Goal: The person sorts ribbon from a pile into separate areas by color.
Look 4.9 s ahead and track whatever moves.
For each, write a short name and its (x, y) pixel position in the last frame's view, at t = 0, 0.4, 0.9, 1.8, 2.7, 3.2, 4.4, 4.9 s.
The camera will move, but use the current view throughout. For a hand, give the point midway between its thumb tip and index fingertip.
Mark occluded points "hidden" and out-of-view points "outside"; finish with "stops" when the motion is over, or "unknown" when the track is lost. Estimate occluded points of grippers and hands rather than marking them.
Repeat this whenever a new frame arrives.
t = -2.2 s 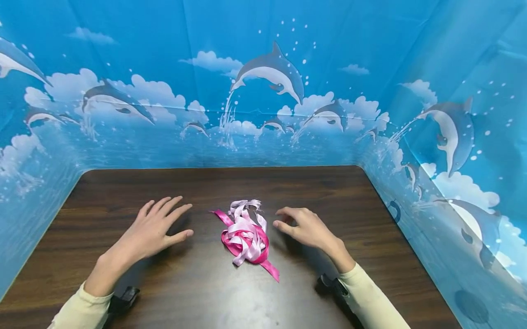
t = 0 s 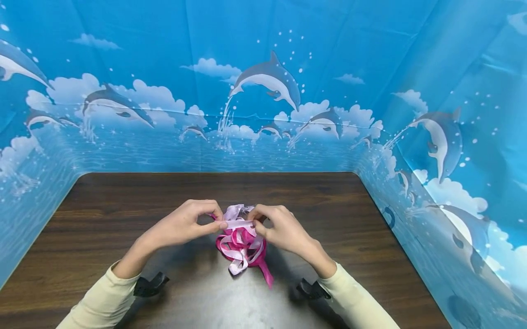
light pink satin ribbon: (239, 224) (242, 215) (252, 203) (253, 193) (238, 169) (238, 171) (242, 182) (244, 185)
light pink satin ribbon: hidden hidden hidden (195, 254) (184, 245) (183, 243) stops
left hand: (219, 227) (201, 222) (178, 215) (143, 211) (133, 171) (148, 169) (155, 175) (151, 185)
right hand: (246, 223) (269, 212) (310, 195) (347, 175) (332, 169) (316, 172) (311, 172) (315, 161)

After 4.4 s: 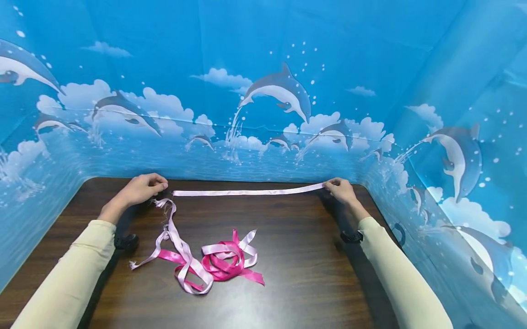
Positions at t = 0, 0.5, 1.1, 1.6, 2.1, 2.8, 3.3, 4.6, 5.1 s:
light pink satin ribbon: (249, 193) (252, 197) (252, 197) (252, 197) (261, 193) stops
light pink satin ribbon: (186, 256) (186, 253) (185, 252) (185, 255) (185, 255) (190, 255) (200, 257) (268, 197) (271, 205)
left hand: (160, 185) (156, 195) (156, 204) (147, 199) (143, 194) (159, 182) (171, 179) (154, 162) (160, 153)
right hand: (319, 183) (324, 172) (240, 221) (226, 223) (232, 203) (191, 208) (185, 212) (291, 200) (334, 209)

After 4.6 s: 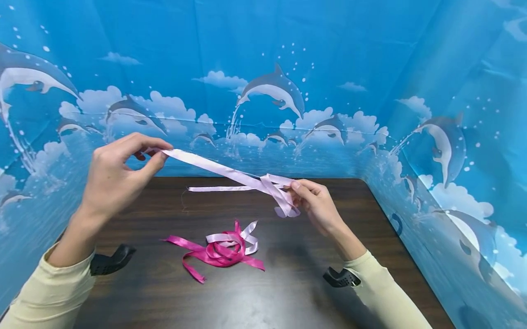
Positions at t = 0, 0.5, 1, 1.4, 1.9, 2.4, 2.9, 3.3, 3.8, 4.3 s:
light pink satin ribbon: (263, 186) (268, 193) (264, 225) (272, 195) (263, 184) (259, 190) (252, 197) stops
left hand: (159, 152) (164, 144) (173, 138) (159, 144) (145, 164) (141, 181) (140, 194) (143, 195) (146, 190) (145, 191)
right hand: (284, 188) (326, 196) (365, 208) (387, 203) (374, 199) (360, 197) (350, 201) (346, 201) (347, 199) (353, 197)

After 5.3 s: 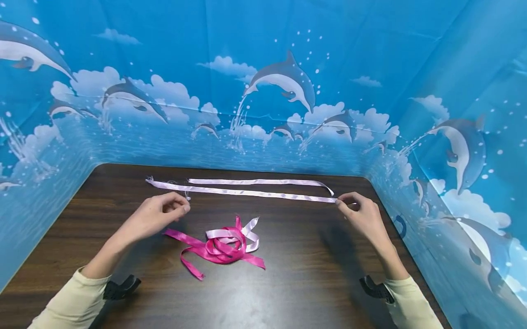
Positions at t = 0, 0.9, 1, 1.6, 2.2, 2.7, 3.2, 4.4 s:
light pink satin ribbon: (232, 233) (231, 230) (234, 229) (247, 231) (250, 230) (254, 227) (246, 224) (256, 204)
left hand: (182, 208) (214, 230) (218, 229) (243, 226) (243, 231) (233, 233) (211, 229) (166, 200)
right hand: (332, 201) (305, 212) (299, 214) (249, 231) (251, 228) (268, 225) (293, 221) (332, 208)

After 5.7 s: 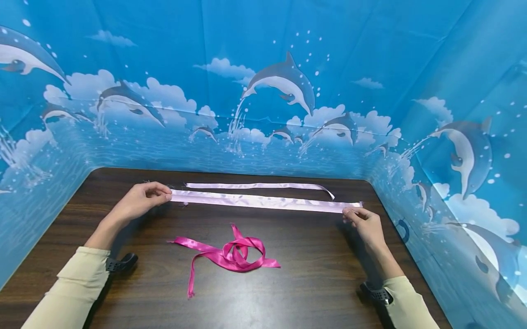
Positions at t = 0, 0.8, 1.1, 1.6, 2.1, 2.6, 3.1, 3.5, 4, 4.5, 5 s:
hot pink satin ribbon: (231, 265) (231, 265) (231, 265) (231, 265) (231, 265) (231, 265) (231, 265) (231, 265) (231, 265) (231, 265) (246, 263)
left hand: (164, 196) (171, 200) (171, 200) (172, 200) (165, 194) (170, 203) (190, 218) (195, 224) (203, 231) (219, 242) (234, 262)
right hand: (339, 210) (335, 214) (334, 214) (335, 215) (346, 206) (340, 203) (304, 209) (266, 238) (249, 267) (252, 262) (252, 249)

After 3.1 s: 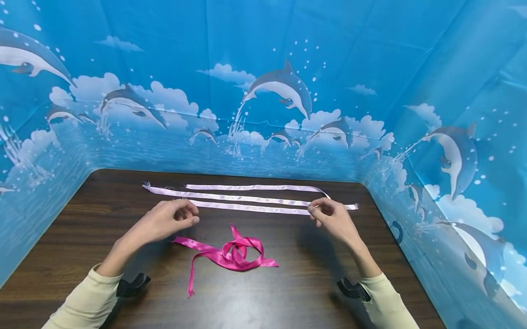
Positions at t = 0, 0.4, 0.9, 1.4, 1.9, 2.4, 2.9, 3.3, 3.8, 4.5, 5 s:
hot pink satin ribbon: (239, 254) (239, 254) (239, 254) (242, 256) (248, 254) (247, 244) (250, 226) (250, 215) (247, 206) (245, 202) (240, 205)
hot pink satin ribbon: (230, 264) (230, 264) (230, 264) (230, 264) (246, 261) (247, 274) (252, 273) (257, 273) stops
left hand: (190, 218) (195, 224) (203, 230) (219, 241) (234, 260) (223, 248) (210, 228) (194, 212) (171, 197) (152, 192) (140, 194)
right hand: (302, 209) (265, 237) (248, 265) (251, 261) (251, 248) (261, 241) (279, 228) (294, 219) (308, 216) (326, 211) (329, 214)

